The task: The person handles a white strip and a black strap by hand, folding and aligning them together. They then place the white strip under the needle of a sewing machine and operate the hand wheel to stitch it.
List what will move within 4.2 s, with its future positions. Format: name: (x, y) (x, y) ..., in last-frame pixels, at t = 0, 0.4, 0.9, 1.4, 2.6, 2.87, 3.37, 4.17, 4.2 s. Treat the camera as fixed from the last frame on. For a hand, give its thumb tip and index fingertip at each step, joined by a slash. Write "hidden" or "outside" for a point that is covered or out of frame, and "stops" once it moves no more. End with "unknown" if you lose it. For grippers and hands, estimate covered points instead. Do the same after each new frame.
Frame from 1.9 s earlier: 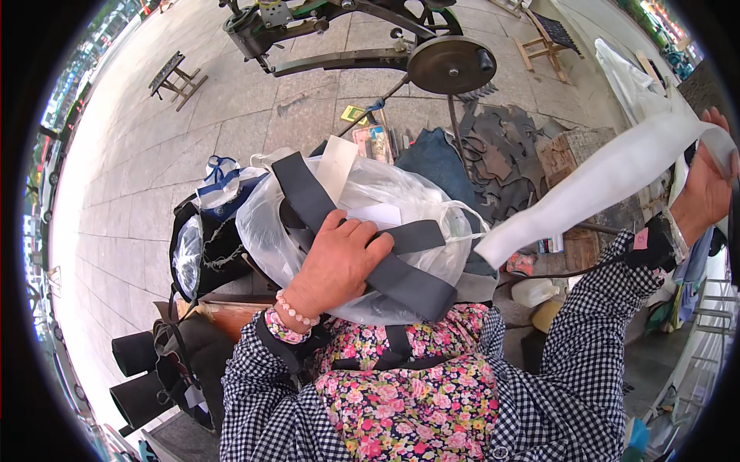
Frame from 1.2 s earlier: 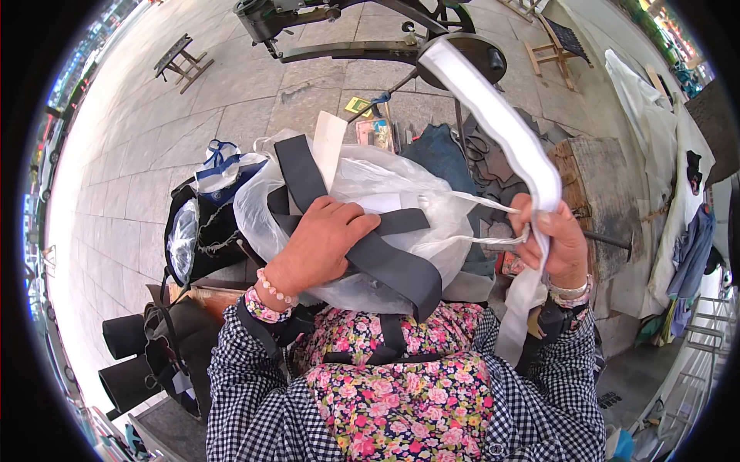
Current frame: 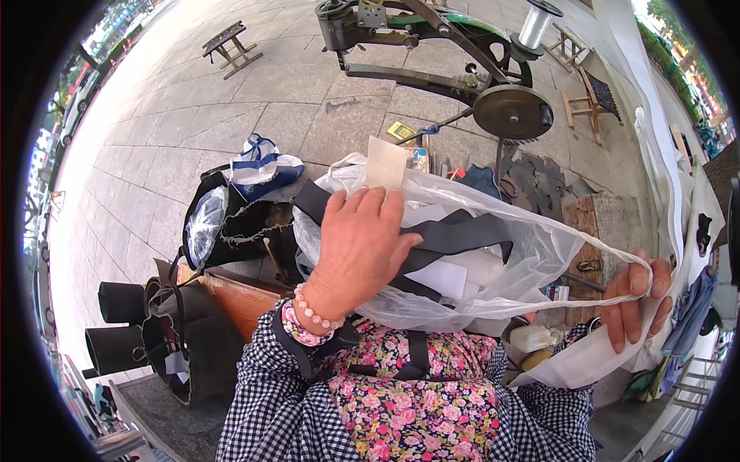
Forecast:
long white fabric strip: (668, 219) (680, 224) (680, 287) (629, 359) (593, 258) (620, 260) (590, 99) (460, 202) (465, 205)
translucent white plastic bag: (451, 248) (448, 255) (441, 253) (435, 261) (404, 247) (398, 254) (395, 249) (397, 268) (397, 268)
bunch of black straps: (425, 237) (413, 244) (418, 241) (411, 247) (434, 278) (431, 306) hidden hidden hidden
short beige strip: (385, 165) (398, 198) hidden hidden hidden hidden hidden hidden hidden
left hand: (408, 243)/(404, 195) (381, 186)/(385, 169) (419, 241)/(417, 231) (323, 177)/(319, 163) (436, 294)/(456, 247) (422, 326)/(446, 291) (426, 318)/(446, 293) (453, 228)/(480, 179) (458, 214)/(484, 168)
right hand: (665, 302)/(657, 294) (663, 320)/(655, 312) (651, 365)/(657, 349) (654, 363)/(661, 345) (589, 258)/(588, 255) (675, 218)/(667, 200) unknown

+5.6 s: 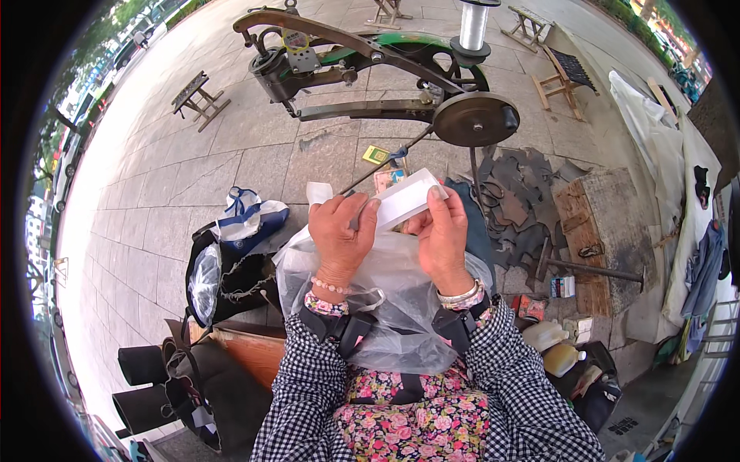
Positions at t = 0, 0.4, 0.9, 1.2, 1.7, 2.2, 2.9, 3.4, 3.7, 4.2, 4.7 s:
long white fabric strip: (393, 203) (380, 190) (352, 196) (349, 199) (347, 202) (375, 206) (386, 204) (390, 204) (373, 203) (397, 204) (390, 210)
left hand: (374, 203)/(367, 197) (379, 212)/(382, 194) (383, 213)/(388, 200) (379, 217)/(380, 210) (371, 213)/(374, 216) (376, 208)/(380, 213) (383, 210)/(387, 215) (398, 207)/(397, 214) (394, 207)/(397, 216) (402, 215)/(402, 222) (395, 219)/(399, 228)
right hand: (439, 189)/(429, 187) (428, 195)/(416, 195) (400, 210)/(396, 207) (398, 214)/(395, 212) (401, 212)/(395, 213) (394, 213)/(392, 212) (403, 209)/(398, 209) (413, 209)/(407, 211) (410, 207)/(405, 207) (418, 201)/(412, 207) (413, 203)/(405, 207)

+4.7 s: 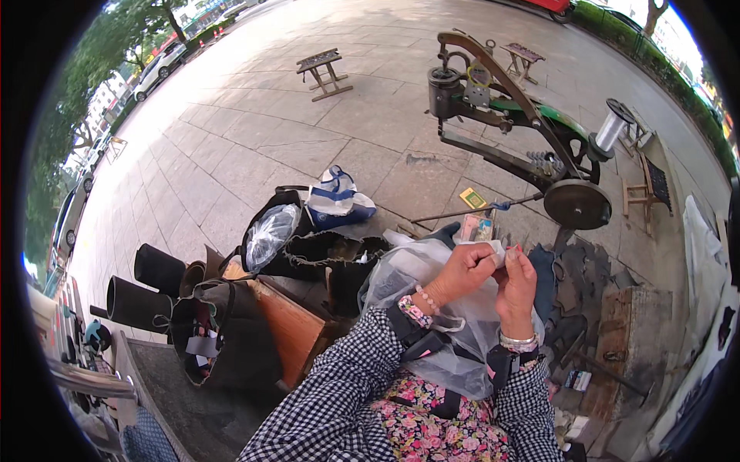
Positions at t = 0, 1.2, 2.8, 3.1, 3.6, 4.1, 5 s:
long white fabric strip: (493, 249) (505, 236) (453, 288) (433, 229) (446, 233) (449, 255) (397, 236)
left hand: (494, 258)/(493, 267) (466, 231)/(494, 212) (440, 298)/(461, 254) (408, 215)/(422, 207) (477, 245)/(477, 232) (439, 228)/(435, 214) (370, 173)/(361, 134)
right hand: (512, 252)/(504, 253) (545, 255)/(534, 236) (552, 259)/(551, 250) (568, 261)/(566, 254) (492, 288)/(491, 265) (545, 278)/(527, 254) (549, 261)/(546, 243)

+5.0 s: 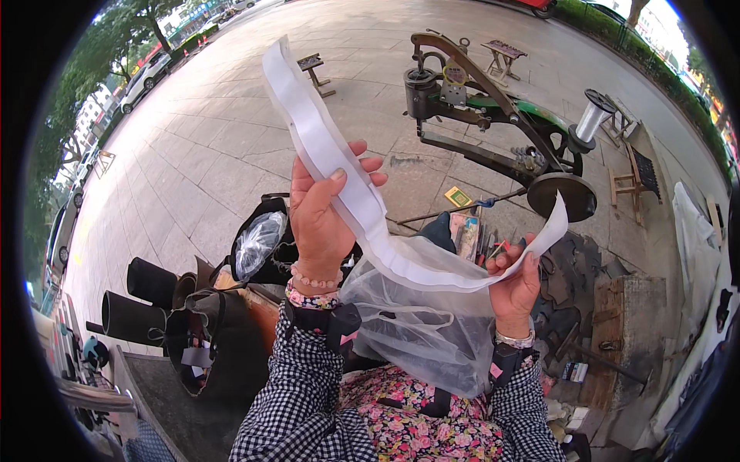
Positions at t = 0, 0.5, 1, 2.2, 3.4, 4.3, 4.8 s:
long white fabric strip: (376, 237) (467, 259) (458, 260) (467, 289) (470, 258) (506, 237) (506, 239)
left hand: (344, 177)/(334, 138) (457, 208)/(470, 198) (443, 212)/(463, 205) (465, 258)/(472, 260) (470, 268)/(477, 261) (469, 254)/(471, 242) (468, 257)/(474, 247)
right hand: (534, 254)/(530, 237) (530, 254)/(490, 250) (466, 273)/(464, 257) (525, 265)/(516, 272) (530, 276)/(543, 239) (492, 254)/(498, 234) (490, 267)/(499, 243)

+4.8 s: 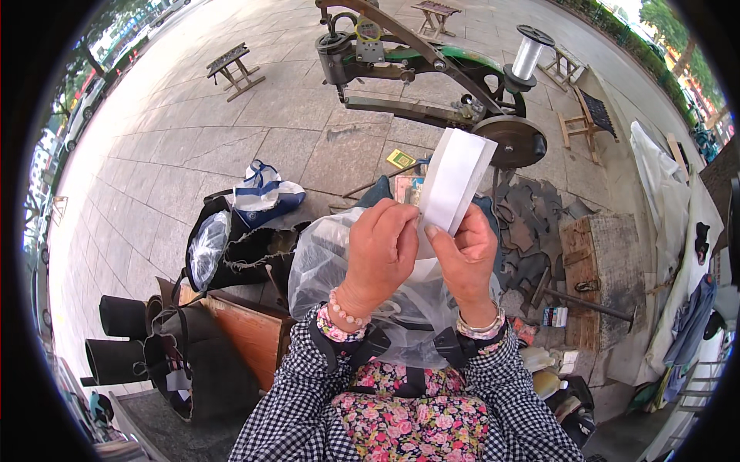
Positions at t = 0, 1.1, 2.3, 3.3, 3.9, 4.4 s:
long white fabric strip: (447, 196) (443, 229) (391, 235) (444, 240) (379, 156) (360, 151)
left hand: (408, 223)/(412, 211) (342, 180)/(346, 184) (335, 174)/(318, 142) (399, 185)/(393, 148) (425, 219)/(414, 183) (388, 194)/(362, 163)
right hand: (435, 230)/(441, 201) (457, 217)/(464, 193) (480, 212)/(479, 196) (536, 212)/(517, 214) (426, 212)/(424, 207) (392, 219)/(404, 182)

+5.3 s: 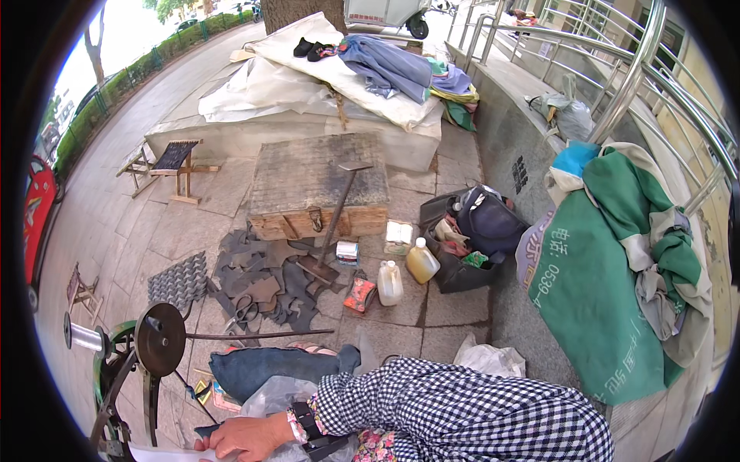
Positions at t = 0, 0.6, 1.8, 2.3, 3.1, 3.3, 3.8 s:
long white fabric strip: (168, 455) hidden outside outside outside outside outside
left hand: (216, 461)/outside outside outside outside outside/(206, 456) outside/(205, 459) outside
right hand: outside outside (228, 457)/outside (240, 450)/(216, 440) (231, 440)/(213, 428) (226, 432)/(210, 421) (213, 422)/(195, 386)

